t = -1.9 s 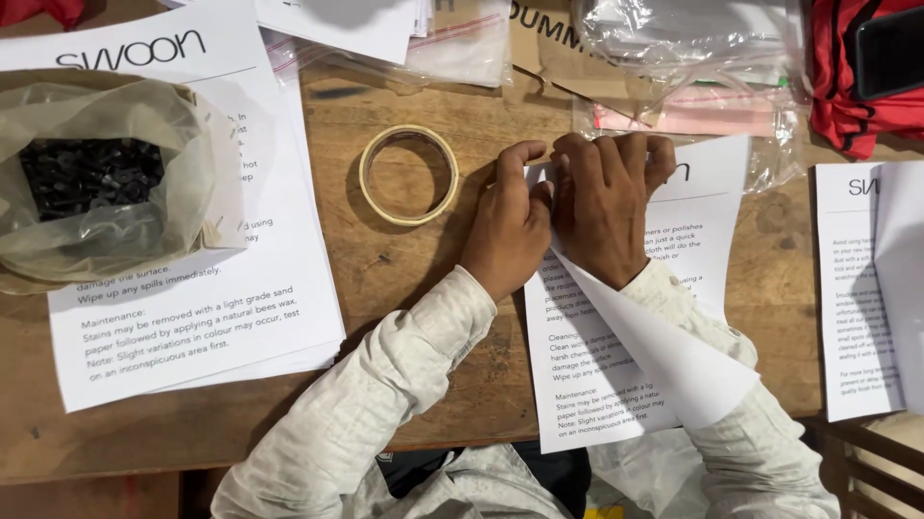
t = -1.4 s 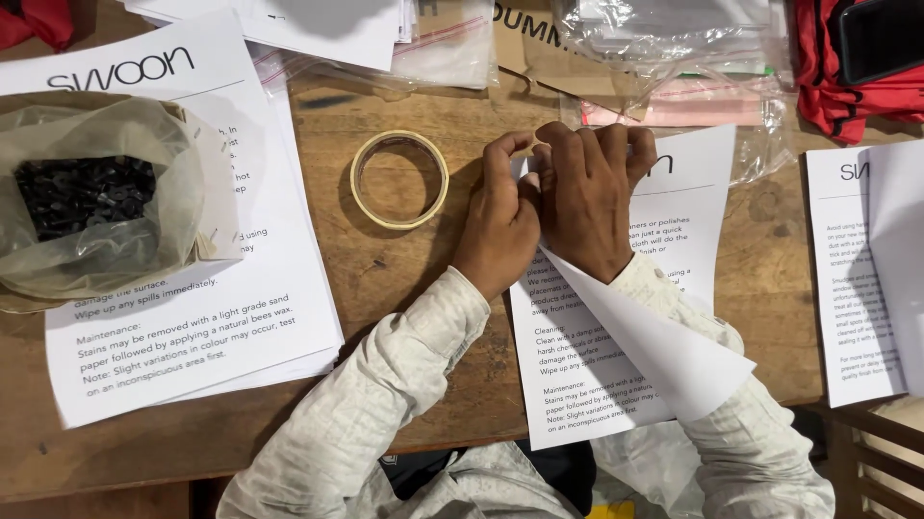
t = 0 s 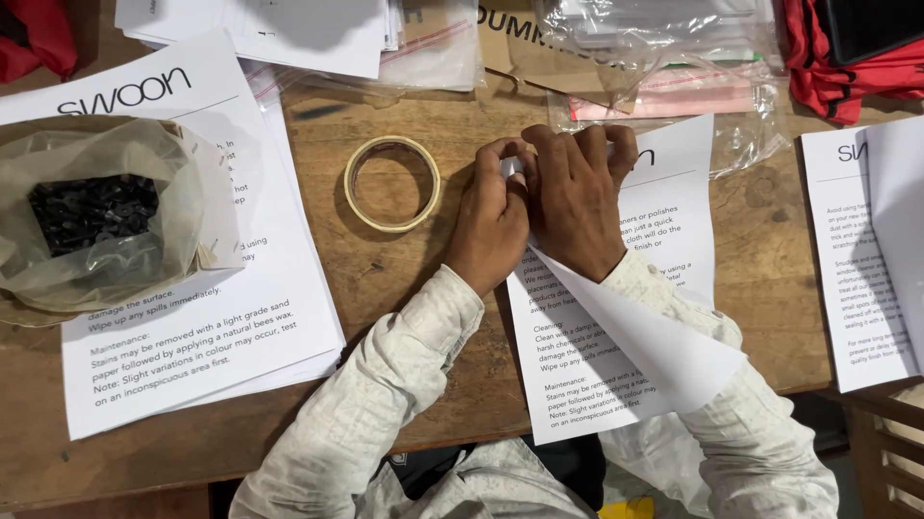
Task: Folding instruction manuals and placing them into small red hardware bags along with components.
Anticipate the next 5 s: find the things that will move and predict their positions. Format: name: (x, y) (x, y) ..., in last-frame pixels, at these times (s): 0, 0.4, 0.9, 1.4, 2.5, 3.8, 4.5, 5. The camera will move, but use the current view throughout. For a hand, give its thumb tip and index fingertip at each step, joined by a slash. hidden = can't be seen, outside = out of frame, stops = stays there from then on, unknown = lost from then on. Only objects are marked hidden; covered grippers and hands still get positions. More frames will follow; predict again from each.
white printed Swoon care sheets: (618, 288) (611, 279) (610, 287) (595, 284) (588, 301) (587, 285) (633, 281) (656, 287)
white Swoon assembly diagram sheet: (274, 29) (274, 29) (274, 29) (274, 29) (274, 29) (274, 29) outside outside
left hand: (510, 192)/(517, 146) (513, 179)/(517, 145) (515, 178)/(522, 144) (503, 165)/(511, 146) (493, 157)/(508, 147) (543, 218)/(545, 157) (523, 202)/(520, 153) (520, 207)/(513, 151)
right hand: (521, 160)/(529, 138) (521, 260)/(538, 201) (610, 290)/(689, 233) (648, 281)/(686, 243) (673, 315)/(659, 291) (532, 119)/(506, 83) (393, 56)/outside (390, 53)/outside

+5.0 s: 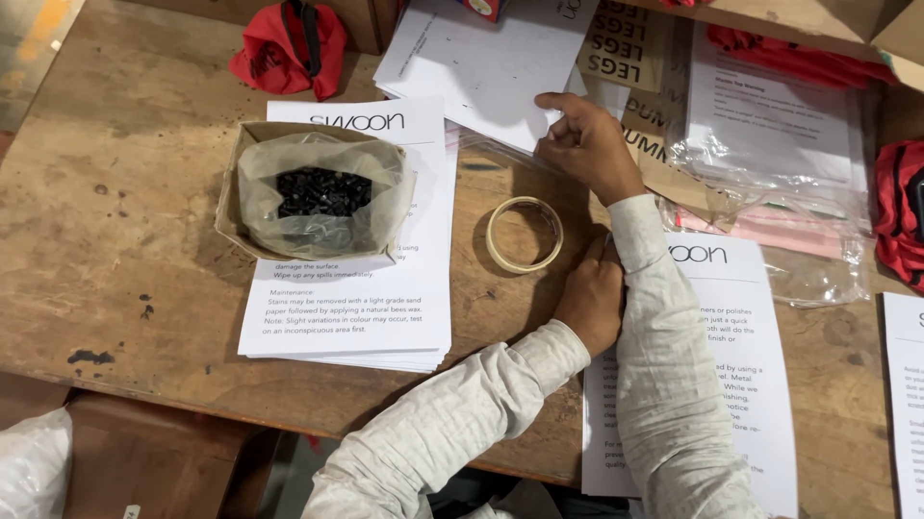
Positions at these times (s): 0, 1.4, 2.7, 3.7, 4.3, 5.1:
white printed Swoon care sheets: (729, 375) (734, 352) (637, 353) (666, 369) (629, 367) (650, 453)
white Swoon assembly diagram sheet: (484, 65) (497, 44) (602, 85) (792, 204) (714, 330) (687, 364)
left hand: (612, 282)/(615, 237) (621, 162)/(630, 99) (620, 284)/(598, 278) (601, 255)/(607, 217) (607, 253)/(621, 219) (628, 281)/(642, 229)
right hand: (538, 150)/(537, 99) (574, 111)/(569, 87) (680, 120)/(676, 113) (715, 314)/(702, 291) (711, 462)/(689, 448) (640, 329)/(666, 291)

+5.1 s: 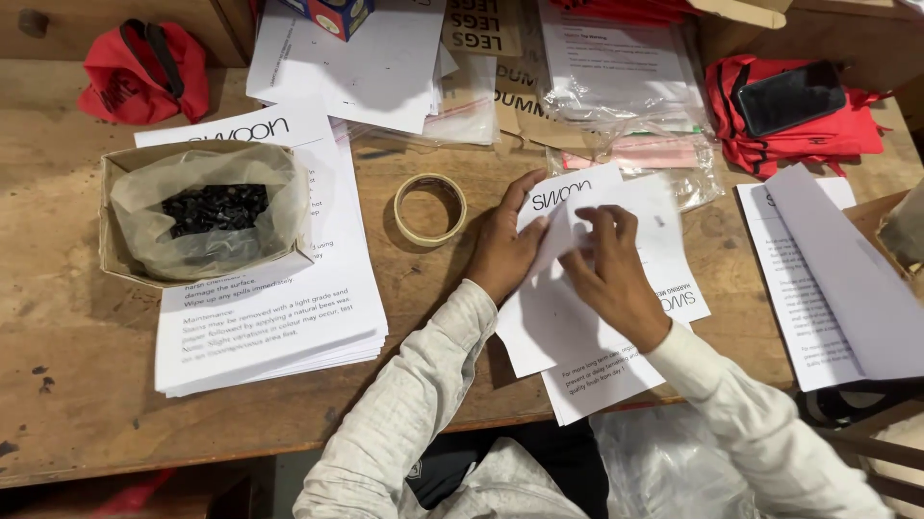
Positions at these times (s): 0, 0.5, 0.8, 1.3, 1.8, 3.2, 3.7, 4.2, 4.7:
white printed Swoon care sheets: (599, 368) (589, 314) (592, 316) (589, 356) (601, 388) hidden hidden hidden hidden
white Swoon assembly diagram sheet: (606, 274) (652, 249) (647, 244) (628, 264) (611, 264) (604, 263) stops
left hand: (543, 221)/(543, 172) (551, 228)/(548, 175) (566, 240)/(547, 175) (533, 215)/(536, 179) (538, 214)/(539, 181) (533, 211)/(530, 186) (534, 206)/(534, 176) (521, 205)/(522, 174) (523, 207)/(523, 178)
right hand: (563, 259)/(576, 221) (556, 207)/(575, 193) (553, 207)/(568, 194) (566, 270)/(561, 224) (569, 330)/(531, 290) (634, 239)/(679, 192) (640, 233)/(666, 191) (714, 373)/(716, 290) (718, 355)/(719, 288)

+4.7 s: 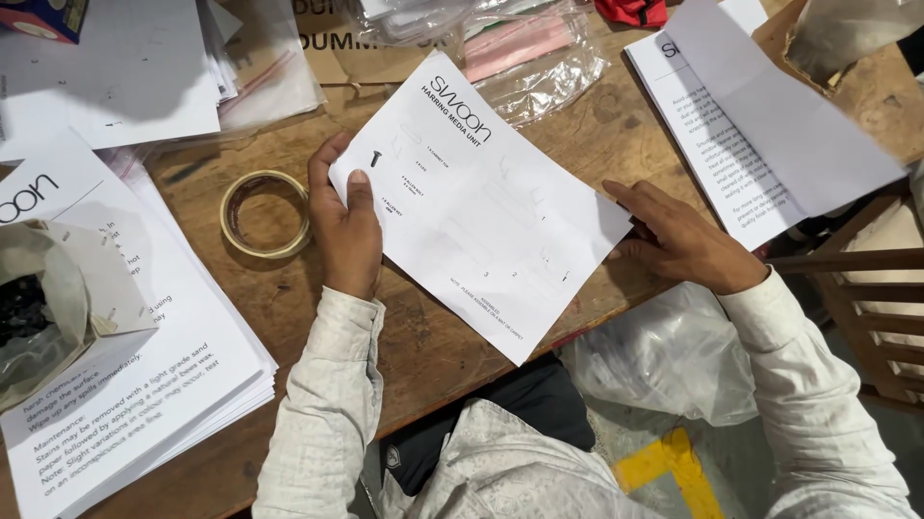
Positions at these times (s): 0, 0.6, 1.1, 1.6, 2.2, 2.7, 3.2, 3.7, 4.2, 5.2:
white Swoon assembly diagram sheet: (476, 209) (482, 214) (482, 210) (483, 207) (481, 210) (485, 223) (507, 178) (515, 193) (570, 190) hidden
left hand: (360, 175)/(346, 141) (365, 174)/(350, 143) (370, 171)/(352, 144) (372, 176)/(354, 142) (366, 179)/(352, 141) (384, 177)/(373, 142) (428, 186)/(391, 141) (432, 195)/(428, 168) (503, 274)/(490, 217) (456, 263)/(406, 204)
right hand: (623, 256)/(604, 185) (621, 268)/(595, 192) (617, 264)/(598, 198) (608, 263)/(598, 197) (603, 284)/(600, 199) (604, 285)/(604, 195) (560, 171)/(550, 165) (565, 191)/(561, 150) (617, 212)/(628, 191) (560, 296)/(513, 279)

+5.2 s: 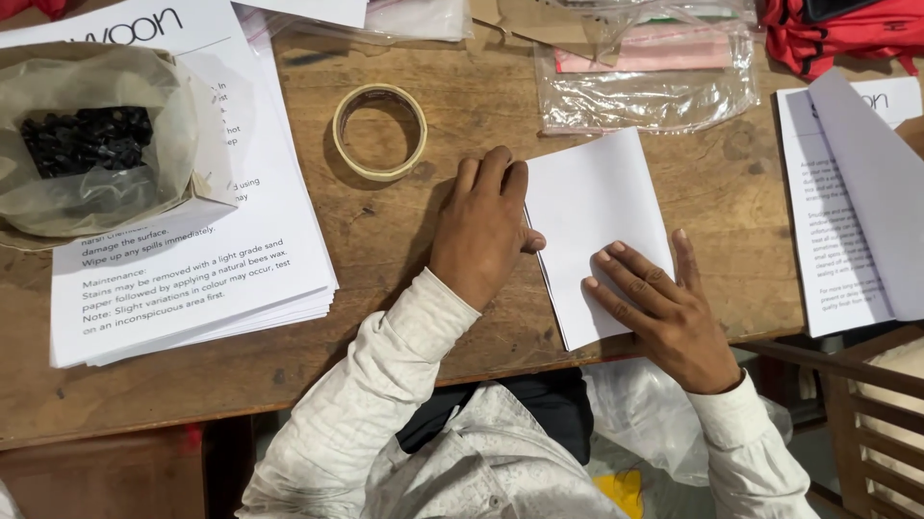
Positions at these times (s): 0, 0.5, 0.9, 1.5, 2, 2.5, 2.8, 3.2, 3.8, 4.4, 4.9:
white printed Swoon care sheets: (595, 238) (596, 235) (590, 244) (614, 270) (612, 264) (599, 263) (657, 298) (673, 242) (646, 280) (653, 298) (625, 292)
left hand: (540, 249)/(520, 170) (538, 240)/(541, 178) (628, 248)/(668, 221) (609, 233)/(654, 154) (609, 232)/(667, 169) (617, 234)/(677, 193) (620, 228)/(653, 224) (610, 220)/(610, 206) (600, 221)/(626, 211) (613, 234)/(631, 230) (588, 225)/(618, 231)
right hand: (618, 320)/(585, 286) (619, 315)/(583, 284) (618, 345)/(592, 290) (632, 223)/(642, 169) (654, 365)/(685, 318) (639, 285)/(653, 292) (751, 267)/(790, 261) (713, 260)/(706, 237) (678, 290)/(679, 271) (678, 275)/(686, 245) (642, 303)/(640, 265)

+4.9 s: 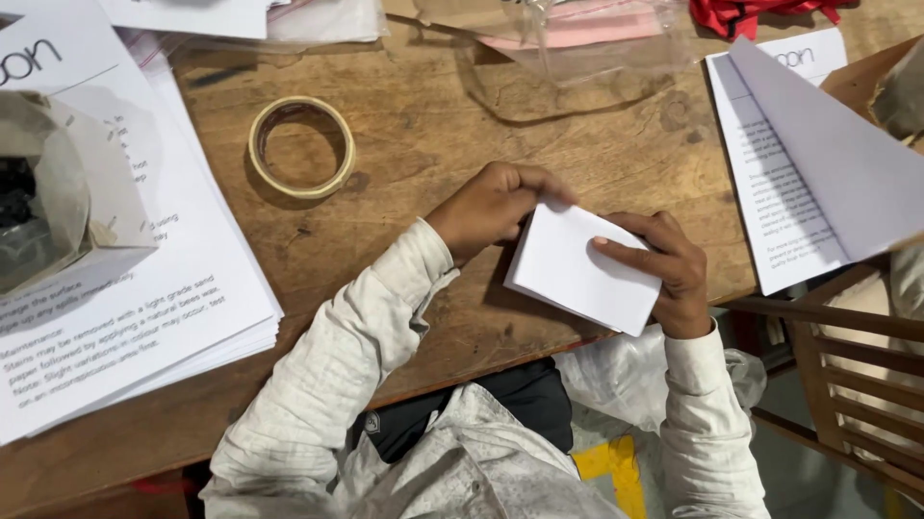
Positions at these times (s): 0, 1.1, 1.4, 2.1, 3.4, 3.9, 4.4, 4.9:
white printed Swoon care sheets: (585, 268) (570, 263) (575, 247) (569, 245) (515, 227) (510, 231) (520, 226) (522, 226)
left hand: (539, 206)/(570, 208) (546, 196)/(558, 188) (542, 190)/(554, 177) (541, 195)/(551, 183) (474, 169)/(496, 152) (480, 164)/(495, 146) (494, 165)/(501, 155) (490, 181)/(492, 162)
right hand: (603, 277)/(594, 240) (607, 261)/(592, 221) (680, 250)/(686, 194) (540, 251)/(573, 200) (546, 212)/(549, 224) outside outside unknown

